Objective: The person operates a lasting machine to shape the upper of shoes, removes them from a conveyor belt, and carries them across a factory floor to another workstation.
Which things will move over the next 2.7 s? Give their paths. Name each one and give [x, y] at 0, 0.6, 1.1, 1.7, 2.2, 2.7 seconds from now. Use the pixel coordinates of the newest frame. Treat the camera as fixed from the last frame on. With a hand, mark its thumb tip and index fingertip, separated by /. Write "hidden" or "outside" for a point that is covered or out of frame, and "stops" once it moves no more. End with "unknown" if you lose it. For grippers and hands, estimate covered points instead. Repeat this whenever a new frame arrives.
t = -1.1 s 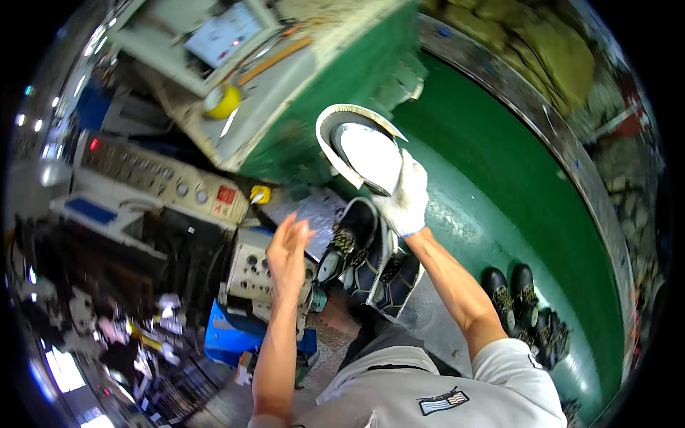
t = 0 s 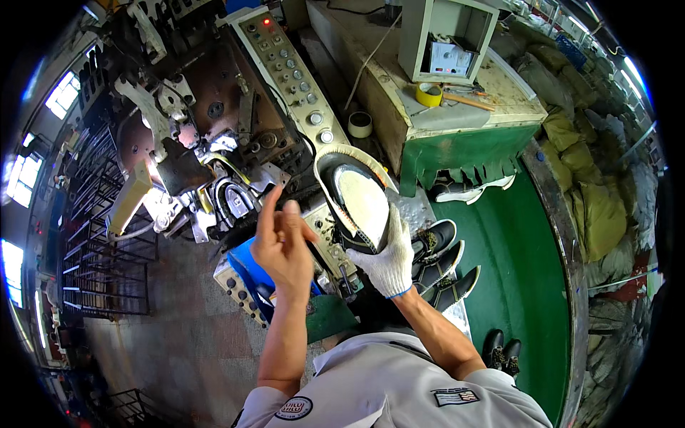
black laced shoe on a last: [355, 200] [329, 240] [292, 248] [256, 230] stops
left hand: [295, 205]/[283, 188] [290, 196]/[299, 192] [248, 229]/[255, 233] [235, 235]/[234, 228] [233, 238]/[252, 231] [235, 238]/[253, 230]
right hand: [352, 252]/[393, 203] [364, 260]/[327, 242] [312, 245]/[303, 238] [269, 220]/[267, 215] [263, 220]/[267, 212] [263, 218]/[264, 215]

